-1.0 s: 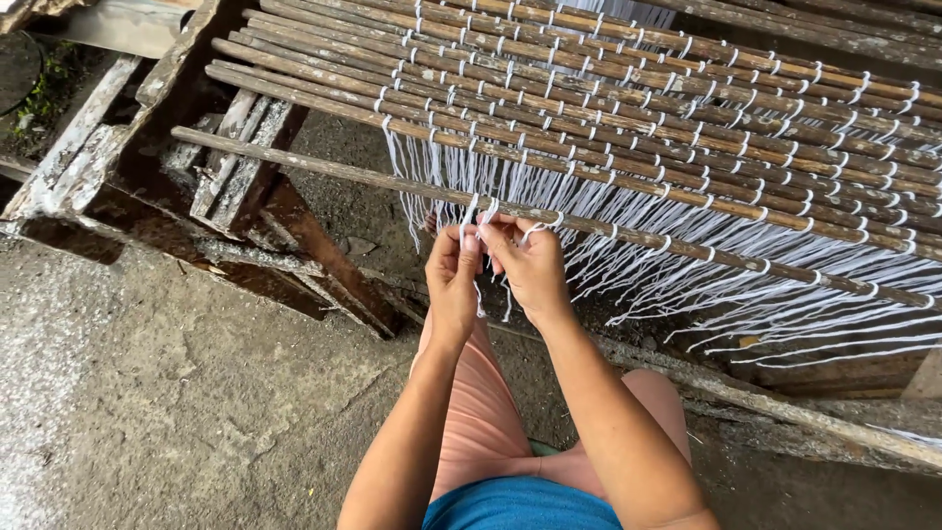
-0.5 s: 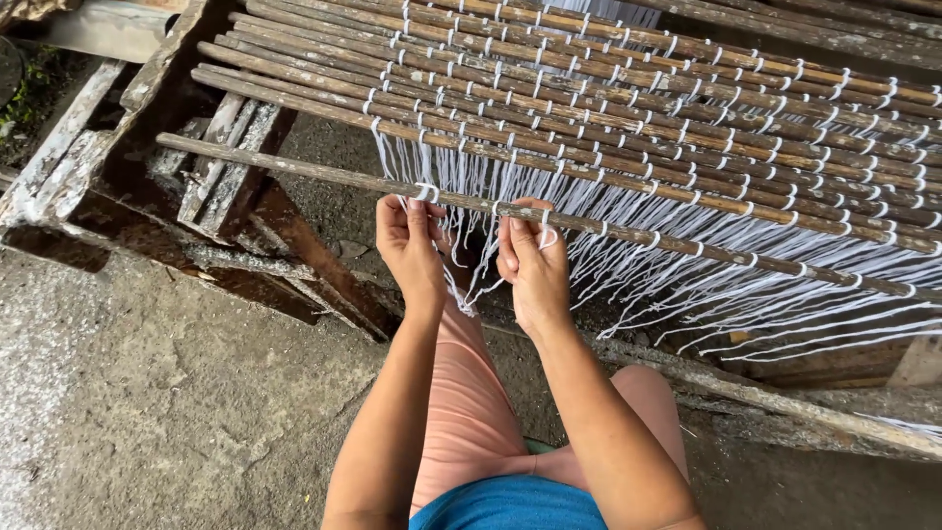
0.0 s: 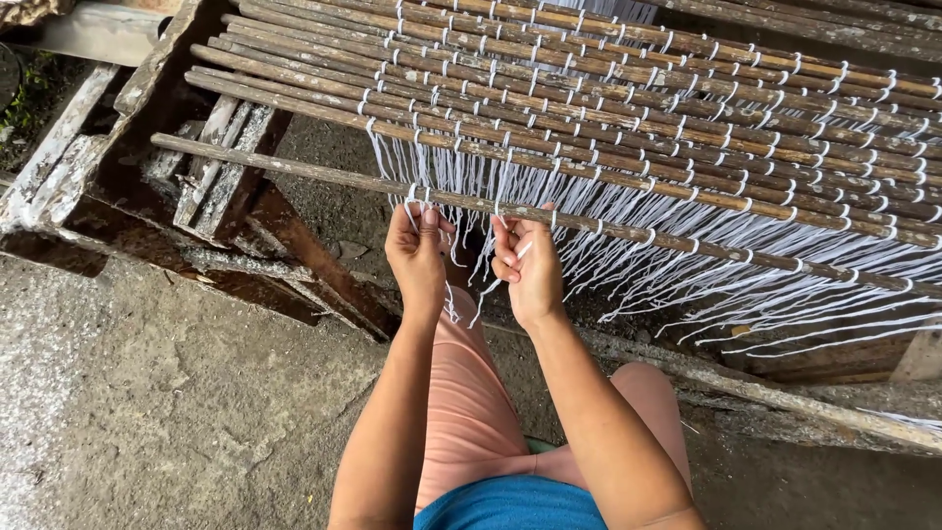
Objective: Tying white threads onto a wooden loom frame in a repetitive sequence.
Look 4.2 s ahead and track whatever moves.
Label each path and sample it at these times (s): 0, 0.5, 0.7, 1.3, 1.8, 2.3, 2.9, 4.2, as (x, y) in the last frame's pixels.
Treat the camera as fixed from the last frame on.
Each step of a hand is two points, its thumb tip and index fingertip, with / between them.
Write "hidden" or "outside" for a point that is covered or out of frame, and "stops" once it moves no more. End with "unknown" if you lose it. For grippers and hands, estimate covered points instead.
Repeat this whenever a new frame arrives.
long wooden stick: (542, 216) (542, 216) (542, 216) (542, 216) (542, 216) (542, 216) (542, 216) (558, 199)
white thread: (412, 218) (411, 216) (412, 217) (416, 216) (412, 214) (346, 204) (342, 204) hidden
white thread: (417, 219) (414, 218) (415, 218) (419, 217) (415, 215) (401, 212) (388, 217) hidden
white thread: (428, 215) (421, 218) (420, 217) (446, 228) (438, 230) (438, 230) (438, 230) hidden
left hand: (429, 211)/(433, 215) (417, 218)/(425, 220) (409, 223)/(418, 219) (410, 214)/(421, 220) (405, 220)/(410, 218) (343, 201)/(348, 196) (341, 201)/(348, 203) (306, 146)/(290, 113)
right hand: (535, 214)/(496, 224) (488, 362)/(498, 360) (478, 339)/(487, 352) (448, 245)/(432, 239) (482, 354)/(487, 360) (394, 220)/(373, 221) (387, 231)/(372, 210) outside

